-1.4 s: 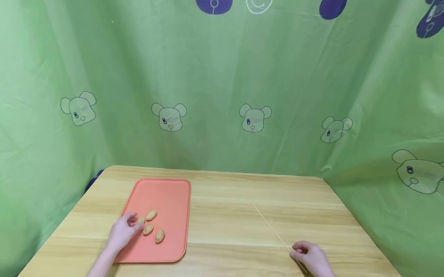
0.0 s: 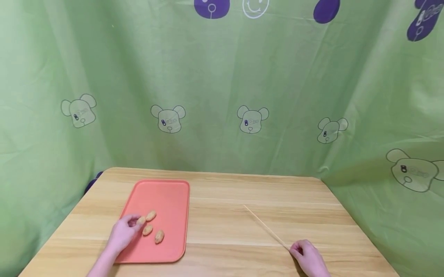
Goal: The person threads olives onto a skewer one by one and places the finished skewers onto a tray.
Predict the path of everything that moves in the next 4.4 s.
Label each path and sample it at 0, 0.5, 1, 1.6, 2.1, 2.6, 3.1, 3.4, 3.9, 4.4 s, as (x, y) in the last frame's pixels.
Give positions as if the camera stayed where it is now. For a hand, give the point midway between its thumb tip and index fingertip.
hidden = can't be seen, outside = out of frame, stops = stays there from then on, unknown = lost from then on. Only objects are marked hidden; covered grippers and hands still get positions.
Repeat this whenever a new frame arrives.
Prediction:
thin wooden skewer: (275, 235) (270, 232) (260, 234) (253, 234) (245, 240) (239, 241) (234, 242) (233, 242) (230, 240) (229, 240)
tan olive: (142, 221) (150, 217) (160, 218) (173, 221) (180, 223) (185, 227) (187, 228) (187, 228) (189, 231) (191, 230)
left hand: (154, 217) (164, 213) (174, 216) (186, 217) (192, 219) (196, 220) (196, 221) (197, 221) (200, 222) (201, 223)
right hand: (301, 248) (299, 246) (290, 245) (283, 245) (278, 248) (272, 249) (268, 249) (268, 249) (265, 248) (265, 246)

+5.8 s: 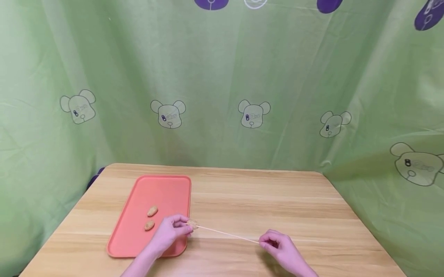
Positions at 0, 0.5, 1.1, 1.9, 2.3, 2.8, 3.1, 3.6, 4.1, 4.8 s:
thin wooden skewer: (232, 235) (230, 233) (229, 234) (228, 232) (226, 233) (224, 232) (223, 231) (220, 232) (217, 231) (215, 230)
tan olive: (193, 225) (194, 225) (197, 227) (200, 227) (200, 228) (202, 227) (204, 227) (206, 228) (208, 229) (214, 230)
left hand: (204, 225) (205, 223) (208, 225) (210, 226) (211, 227) (213, 227) (215, 226) (217, 227) (220, 229) (225, 230)
right hand: (269, 241) (267, 241) (267, 240) (264, 238) (262, 239) (259, 238) (258, 237) (256, 238) (254, 238) (251, 237)

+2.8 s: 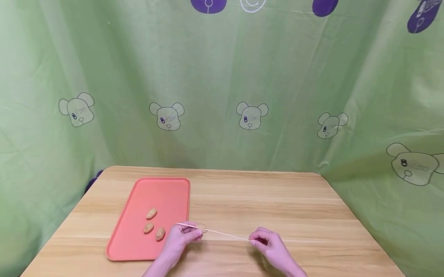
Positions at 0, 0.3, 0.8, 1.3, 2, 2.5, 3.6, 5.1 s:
thin wooden skewer: (223, 234) (222, 233) (219, 233) (216, 233) (214, 232) (212, 233) (211, 232) (222, 219)
tan olive: (201, 229) (203, 229) (205, 230) (208, 231) (213, 232) (216, 234) (219, 235) (232, 225)
left hand: (212, 229) (214, 228) (216, 229) (219, 230) (224, 231) (227, 234) (230, 232) (216, 227)
right hand: (259, 239) (257, 238) (255, 239) (253, 239) (250, 238) (248, 239) (246, 239) (255, 230)

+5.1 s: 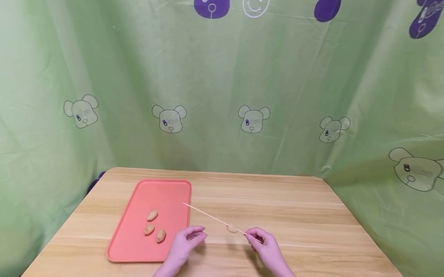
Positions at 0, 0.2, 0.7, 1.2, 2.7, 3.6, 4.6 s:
thin wooden skewer: (223, 222) (225, 223) (226, 226) (227, 228) (229, 230) (230, 236) (233, 241)
tan olive: (232, 229) (235, 230) (235, 232) (236, 234) (237, 236) (240, 241) (246, 245)
tan olive: (161, 235) (161, 235) (161, 235) (161, 234) (166, 233) (177, 230) (186, 232)
left hand: (216, 230) (205, 228) (180, 226) (174, 228) (181, 228) (192, 226) (198, 230)
right hand: (256, 234) (258, 235) (259, 237) (260, 237) (260, 239) (264, 244) (269, 246)

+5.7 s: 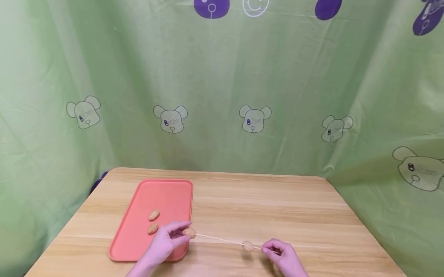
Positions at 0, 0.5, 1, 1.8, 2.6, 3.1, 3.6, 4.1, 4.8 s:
thin wooden skewer: (234, 242) (234, 241) (232, 242) (234, 241) (233, 240) (231, 240) (230, 240) (227, 239) (225, 238)
tan olive: (248, 246) (248, 244) (246, 245) (246, 244) (244, 242) (242, 242) (241, 242) (239, 241) (237, 240)
tan olive: (189, 233) (191, 233) (192, 234) (196, 235) (198, 234) (200, 235) (202, 236) stops
left hand: (203, 229) (202, 231) (203, 232) (207, 232) (210, 233) (211, 232) (213, 232) stops
right hand: (271, 248) (272, 247) (270, 247) (270, 246) (268, 245) (266, 245) (264, 245) (262, 244) (260, 244)

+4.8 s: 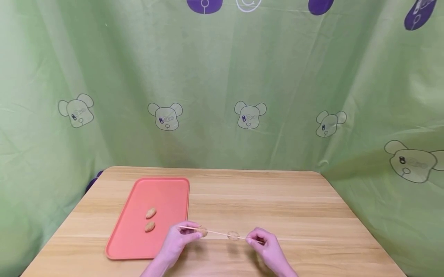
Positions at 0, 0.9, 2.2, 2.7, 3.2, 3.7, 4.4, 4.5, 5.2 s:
thin wooden skewer: (222, 234) (218, 232) (213, 231) (213, 232) (216, 231) (229, 225) (237, 226) stops
tan olive: (233, 235) (229, 234) (224, 233) (224, 234) (227, 234) (239, 229) (246, 232) stops
tan olive: (202, 232) (204, 231) (207, 232) (210, 234) (213, 232) (226, 226) (232, 228) stops
left hand: (213, 229) (215, 229) (219, 230) (221, 231) (224, 229) (211, 224) (173, 217) (167, 215) (163, 224)
right hand: (256, 239) (253, 236) (248, 235) (248, 236) (250, 235) (262, 231) (269, 233) stops

